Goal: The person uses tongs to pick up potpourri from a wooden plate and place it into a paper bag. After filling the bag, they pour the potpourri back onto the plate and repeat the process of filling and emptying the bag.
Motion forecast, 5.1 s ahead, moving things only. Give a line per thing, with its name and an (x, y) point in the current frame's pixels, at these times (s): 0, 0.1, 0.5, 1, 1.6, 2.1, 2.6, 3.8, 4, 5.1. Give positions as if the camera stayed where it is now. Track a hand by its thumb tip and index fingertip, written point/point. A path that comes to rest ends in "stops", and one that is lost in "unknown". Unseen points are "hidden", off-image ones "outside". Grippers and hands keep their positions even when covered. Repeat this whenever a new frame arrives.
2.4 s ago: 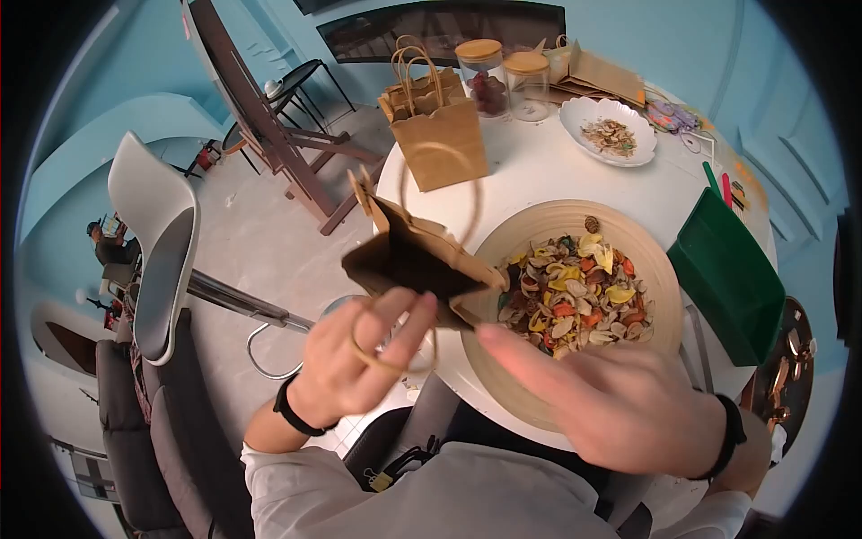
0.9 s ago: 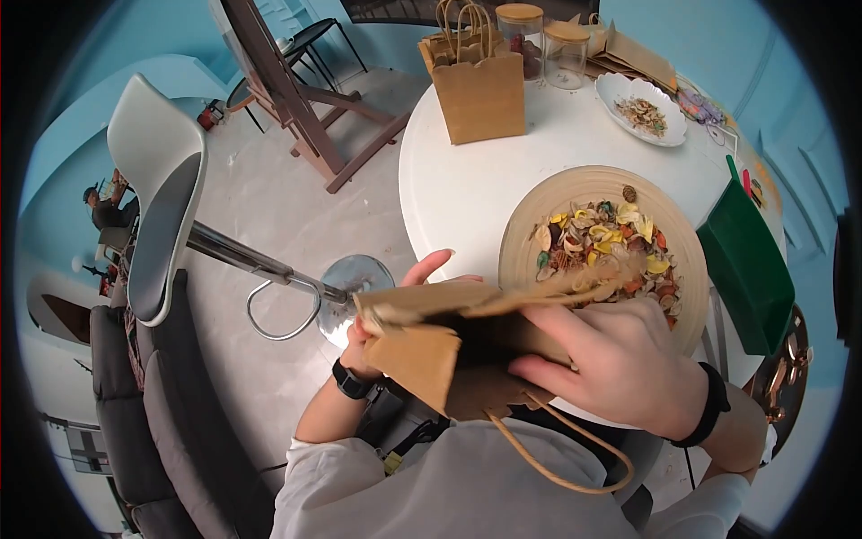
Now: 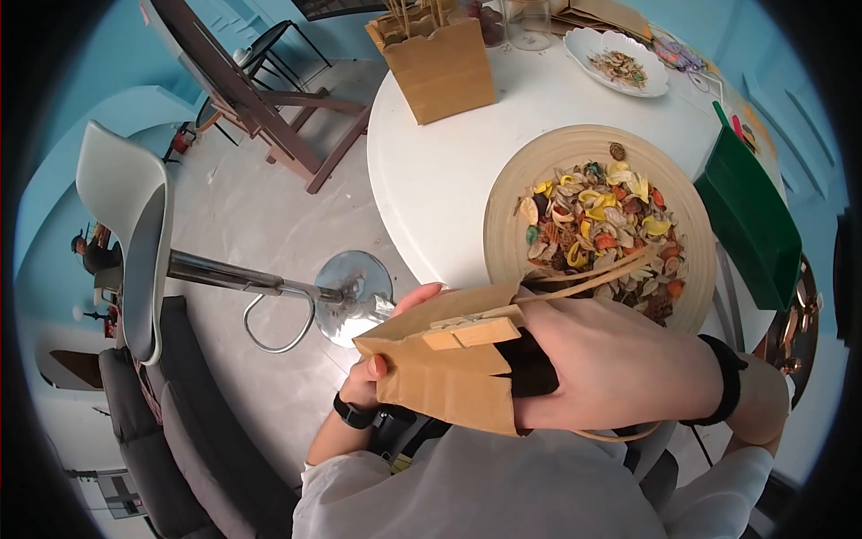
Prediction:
brown paper bag with wooden clothespin: (451, 361) (451, 359) (457, 360) (450, 358) (445, 329) (464, 356) (487, 374) (492, 401) (487, 406) (472, 404)
metal tongs: (729, 310) (729, 310) (729, 310) (729, 310) (729, 310) (747, 298) (720, 356) (655, 423) (628, 430) (657, 326)
large brown pine cone: (656, 309) (656, 309) (656, 309) (656, 309) (656, 309) (656, 309) (656, 309) (575, 405) hidden hidden
left hand: (381, 368)/(436, 285) (382, 368)/(437, 287) (345, 347)/(428, 298) (343, 329)/(415, 300) (334, 326)/(393, 298) (349, 335)/(425, 300) (370, 351)/(449, 310) (388, 373)/(473, 333) (384, 375)/(471, 337) (378, 350)/(454, 332)
right hand: (507, 410)/(516, 328) (510, 395)/(522, 335) (516, 396)/(528, 350) (612, 392)/(594, 356) (735, 317)/(750, 288) (754, 333)/(764, 319) (712, 390)/(735, 353) (676, 448)/(691, 397) (650, 447)/(676, 386) (681, 346)/(692, 316)

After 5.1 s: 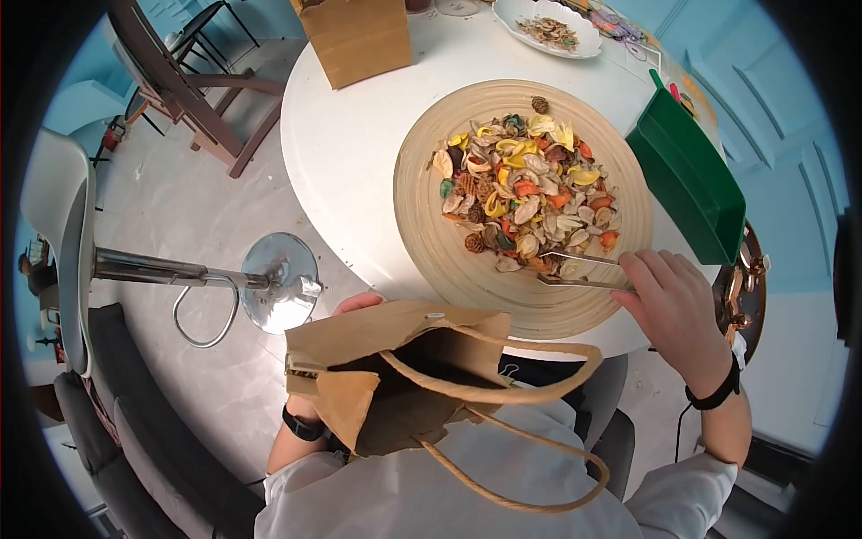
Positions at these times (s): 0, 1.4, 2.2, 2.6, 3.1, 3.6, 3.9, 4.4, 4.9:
brown paper bag with wooden clothespin: (397, 375) (395, 362) (387, 358) (390, 362) (396, 354) (392, 353) stops
metal tongs: (593, 271) (566, 220) (580, 220) (602, 228) (594, 347) (570, 242) (541, 228) (592, 279) (600, 287)
right hand: (622, 297)/(631, 265) (606, 255)/(617, 218) (611, 257)/(627, 230) (628, 264)/(645, 239) (624, 382)/(639, 324) (605, 279)/(618, 229) (577, 254)/(581, 215) (634, 308)/(645, 256) (628, 331)/(639, 260)

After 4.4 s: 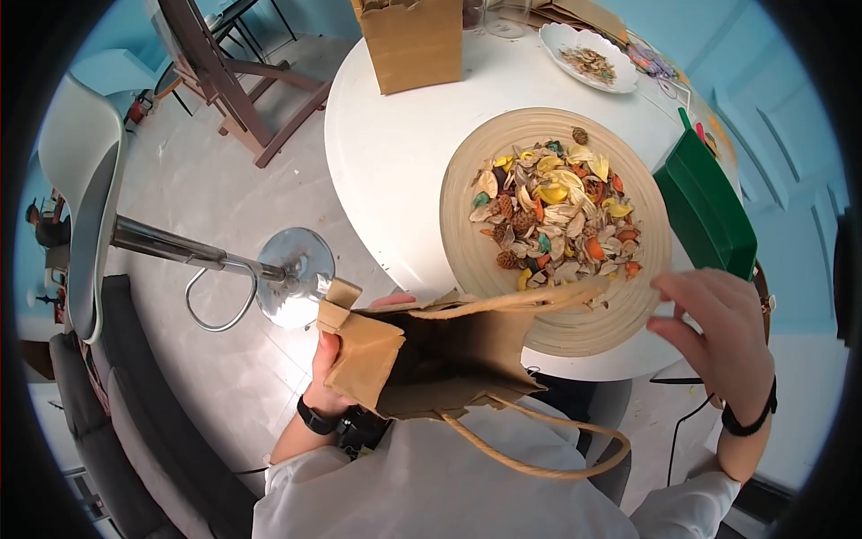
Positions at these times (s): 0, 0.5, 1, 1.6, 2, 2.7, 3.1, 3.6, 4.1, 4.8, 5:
metal tongs: (620, 303) (628, 311) (606, 303) (600, 305) (637, 300) (621, 319) (614, 315) (616, 329) (602, 371) (668, 253) (668, 247)
left hand: (316, 328)/(409, 303) (320, 323)/(403, 300) (303, 318)/(371, 293) (322, 336)/(406, 297) (321, 332)/(401, 294) unknown
right hand: (653, 332)/(667, 287) (648, 351)/(663, 290) (632, 336)/(646, 299) (627, 336)/(641, 312) (661, 332)/(676, 307) (635, 347)/(652, 310) (631, 339)/(642, 310) (636, 352)/(649, 330) (617, 406)/(633, 348) (685, 290)/(696, 259) (682, 271)/(685, 261)

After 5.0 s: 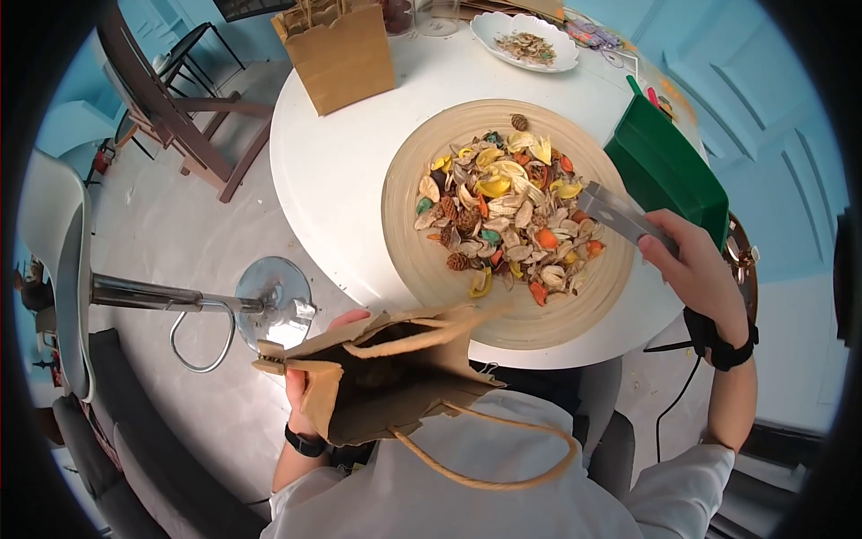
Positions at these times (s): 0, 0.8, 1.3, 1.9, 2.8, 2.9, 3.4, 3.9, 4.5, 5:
brown paper bag with wooden clothespin: (380, 377) (377, 368) (376, 368) (375, 368) (372, 344) (371, 338) (372, 346) (379, 353) (362, 353) (369, 351)
metal tongs: (626, 220) (562, 333) (635, 212) (576, 256) (600, 240) (592, 262) (455, 344) (622, 189) (574, 213) (575, 215)
right hand: (645, 243)/(648, 231) (603, 352)/(604, 312) (651, 234)/(651, 228) (598, 278)/(609, 264) (633, 276)/(628, 254) (629, 303)/(623, 273) (518, 374)/(508, 300) (651, 200)/(658, 215) (596, 216)/(612, 233) (604, 224)/(616, 249)

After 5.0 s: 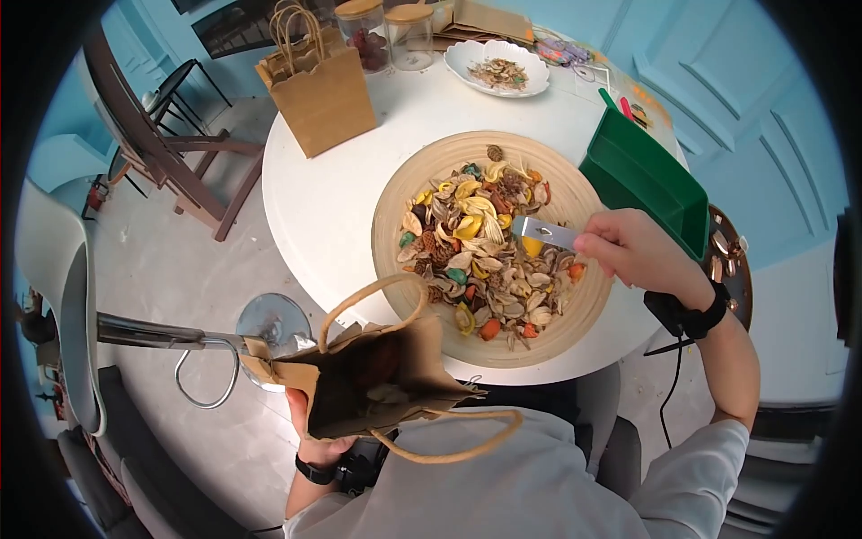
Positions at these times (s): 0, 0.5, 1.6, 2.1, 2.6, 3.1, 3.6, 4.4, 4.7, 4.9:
brown paper bag with wooden clothespin: (370, 380) (378, 353) (302, 350) (306, 333) (326, 320) (357, 318) (377, 333) (392, 365) (377, 375) (371, 368)
metal tongs: (552, 236) (517, 310) (606, 251) (572, 197) (555, 208) (597, 227) (520, 309) (553, 186) (540, 190) (543, 199)
left hand: (283, 391)/(332, 368) (301, 379)/(362, 350) (310, 360)/(350, 296) (313, 342)/(342, 297) (287, 336)/(344, 301) (282, 367)/(339, 321) (302, 369)/(347, 327) (302, 397)/(342, 358) (297, 408)/(338, 368) (291, 403)/(332, 365)
right hand: (579, 242)/(594, 263) (569, 316)/(582, 327) (632, 276)/(626, 262) (599, 202)/(608, 223) (581, 222)/(591, 242) (628, 247)/(634, 267) (586, 330)/(581, 310) (573, 186)/(595, 209) (562, 194)/(577, 211) (568, 202)/(582, 218)

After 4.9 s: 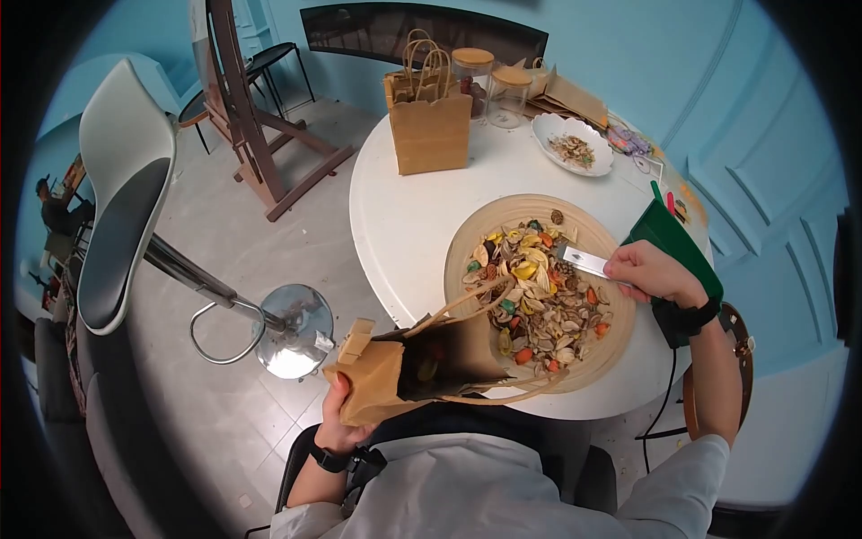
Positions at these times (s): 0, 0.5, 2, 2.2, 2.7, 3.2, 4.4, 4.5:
brown paper bag with wooden clothespin: (408, 367) (408, 365) (388, 345) (407, 333) (436, 344) (397, 343) (418, 352) (419, 349)
metal tongs: (589, 263) (604, 272) (607, 293) (625, 293) (587, 356) (622, 312) (615, 303) (605, 318)
left hand: (325, 375)/(371, 355) (327, 374)/(372, 353) (313, 346)/(375, 328) (332, 337)/(399, 322) (360, 344)/(423, 327) (326, 346)/(393, 327) (336, 338)/(392, 320) (338, 340)/(391, 319)
right hand: (608, 269)/(615, 284) (625, 282)/(629, 291) (622, 309)/(630, 317) (641, 313)/(644, 322) (623, 383)/(621, 365) (638, 344)/(648, 327) (637, 320)/(641, 294) (627, 337)/(629, 307)

